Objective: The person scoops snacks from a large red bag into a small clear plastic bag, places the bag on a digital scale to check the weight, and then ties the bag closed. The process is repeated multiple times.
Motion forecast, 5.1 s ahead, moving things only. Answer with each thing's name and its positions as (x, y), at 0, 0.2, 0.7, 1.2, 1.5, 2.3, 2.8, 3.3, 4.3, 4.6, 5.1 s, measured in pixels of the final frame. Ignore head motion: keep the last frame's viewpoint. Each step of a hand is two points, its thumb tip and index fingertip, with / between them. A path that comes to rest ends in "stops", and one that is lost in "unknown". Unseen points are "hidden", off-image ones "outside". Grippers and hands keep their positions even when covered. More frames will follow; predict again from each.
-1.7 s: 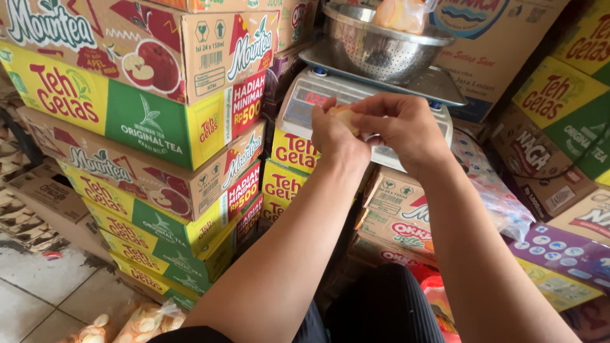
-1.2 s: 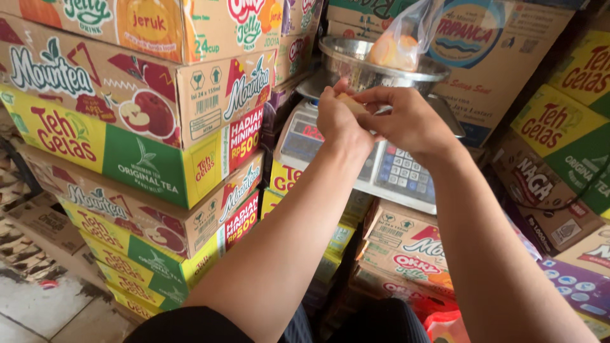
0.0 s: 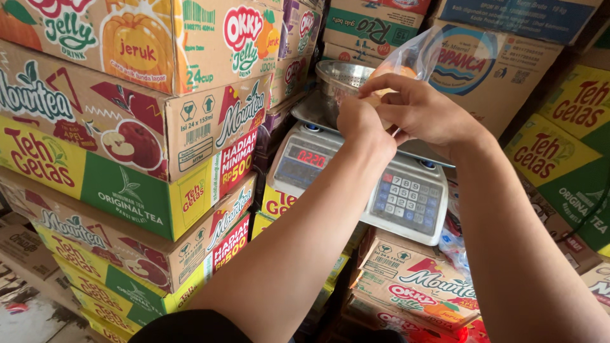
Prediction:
small clear plastic bag of crackers: (405, 61) (405, 61) (405, 61) (405, 61) (405, 61) (405, 61) (405, 61) (414, 55) (403, 78) (399, 75) (395, 77)
handful of round yellow crackers: (373, 99) (378, 96) (418, 66) (401, 65) (397, 87) (387, 143) (388, 132) (431, 44) hidden hidden hidden
left hand: (362, 97)/(377, 85) (365, 93)/(384, 76) (362, 94)/(373, 87) (371, 92)/(382, 86) (375, 97)/(388, 94) (366, 131)/(384, 125) (360, 121)/(382, 115) (407, 49)/(375, 62) (397, 44)/(394, 51) (391, 39)/(381, 49) (350, 63)/(344, 76)
right hand: (373, 117)/(362, 98) (381, 110)/(370, 91) (423, 59)/(425, 52) (407, 55)/(408, 54) (422, 56)/(421, 50) (391, 158)/(386, 138) (393, 142)/(389, 124) (428, 54)/(454, 34) (414, 64)/(404, 56) (447, 45)/(441, 34) (442, 69)/(438, 62)

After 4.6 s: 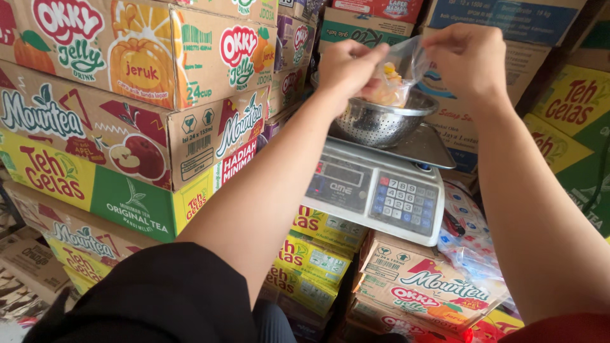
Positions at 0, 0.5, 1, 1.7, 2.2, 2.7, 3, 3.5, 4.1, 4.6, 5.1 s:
left hand: (381, 48)/(373, 57) (343, 72)/(339, 84) (389, 108)/(387, 111) (557, 271)/(512, 306) outside outside outside outside outside outside (472, 337)/outside
right hand: (435, 51)/(428, 42) (431, 75)/(427, 68) (440, 127)/(437, 114) (563, 268)/(535, 306) outside outside outside outside outside outside outside

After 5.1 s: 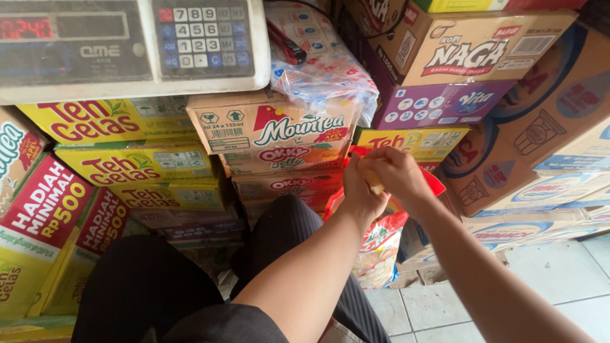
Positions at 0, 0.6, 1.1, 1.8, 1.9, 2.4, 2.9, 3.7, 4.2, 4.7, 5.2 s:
large red snack bag: (383, 227) (383, 227) (379, 234) (372, 251) (373, 256) (369, 166) stops
handful of round yellow crackers: (375, 181) (383, 159) (369, 186) (369, 201) (368, 204) (372, 193) (375, 164) (282, 119) (191, 81) (145, 74) (118, 53)
left hand: (354, 157)/(376, 153) (358, 149)/(383, 147) (345, 164)/(362, 165) (348, 177)/(363, 182) (347, 178)/(362, 183) (350, 170)/(368, 174) (347, 146)/(372, 140) (259, 104)/(275, 97) (183, 61)/(192, 50) (138, 54)/(148, 50) (103, 54)/(119, 34)
right hand: (370, 163)/(366, 160) (382, 149)/(388, 134) (403, 173)/(397, 175) (356, 200)/(359, 200) (354, 203)/(357, 202) (390, 182)/(390, 182) (396, 135)/(391, 139) (296, 131)/(284, 107) (198, 110)/(158, 65) (137, 94)/(99, 67) (104, 60)/(106, 40)

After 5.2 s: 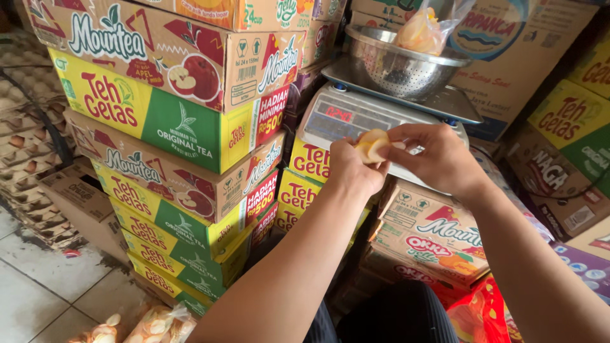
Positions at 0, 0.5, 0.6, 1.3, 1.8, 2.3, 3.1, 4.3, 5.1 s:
small clear plastic bag of crackers: (423, 31) (423, 31) (423, 31) (423, 31) (427, 16) (430, 10) (421, 31) stops
handful of round yellow crackers: (372, 146) (381, 112) (385, 107) (460, 2) (427, 20) hidden hidden (385, 159) (384, 162)
left hand: (351, 140)/(365, 133) (349, 117)/(366, 106) (350, 113)/(370, 101) (393, 54)/(402, 48) (438, 22)/(429, 34) (436, 26)/(439, 34) (432, 77)/(424, 87) (384, 139)/(385, 128) (369, 137)/(385, 130)
right hand: (383, 152)/(383, 141) (397, 108)/(391, 112) (399, 101)/(394, 108) (473, 3)/outside (443, 24)/(449, 14) (442, 34)/(437, 34) (453, 29)/(452, 23) (395, 156)/(398, 153) (385, 163)/(384, 162)

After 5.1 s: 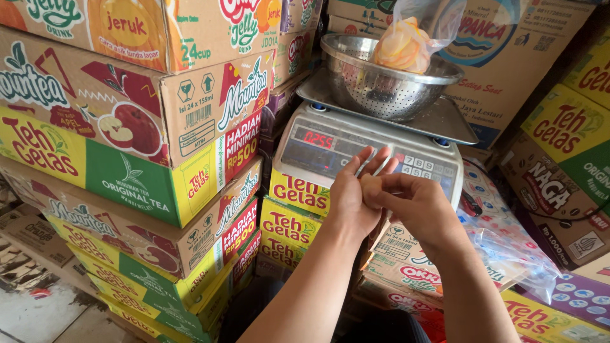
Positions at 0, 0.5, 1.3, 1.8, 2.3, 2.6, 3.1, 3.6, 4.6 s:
large red snack bag: (431, 328) (431, 328) (431, 328) (431, 328) (431, 328) (431, 328) outside outside outside
handful of round yellow crackers: (372, 189) (370, 175) (384, 158) (426, 153) (532, 271) outside hidden hidden hidden
left hand: (354, 159)/(371, 151) (353, 152)/(371, 144) (355, 137)/(380, 133) (394, 136)/(412, 133) (497, 237)/(517, 241) (513, 312)/(527, 317) outside outside outside/(490, 342)
right hand: (373, 194)/(371, 189) (366, 185)/(363, 181) (385, 168)/(381, 158) (428, 162)/(422, 155) (540, 282)/(527, 266) outside outside outside outside

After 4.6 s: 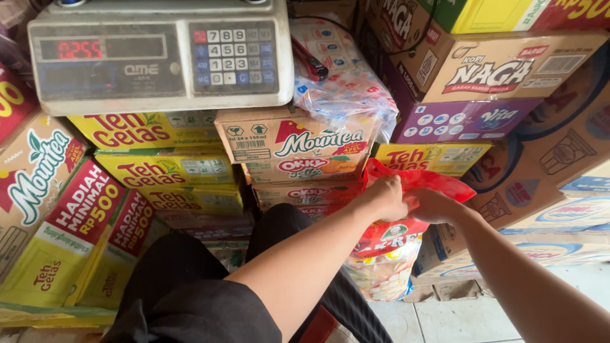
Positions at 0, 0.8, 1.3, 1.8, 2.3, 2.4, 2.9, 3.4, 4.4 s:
small clear plastic bag of crackers: outside outside outside outside outside outside outside outside (366, 24)
large red snack bag: (393, 229) (392, 192) stops
left hand: (402, 205)/(392, 187) (366, 119)/(351, 127) (263, 20)/(247, 4) outside outside outside outside outside outside
right hand: (412, 214)/(403, 199) (400, 103)/(402, 105) (280, 18)/outside outside outside outside outside outside outside

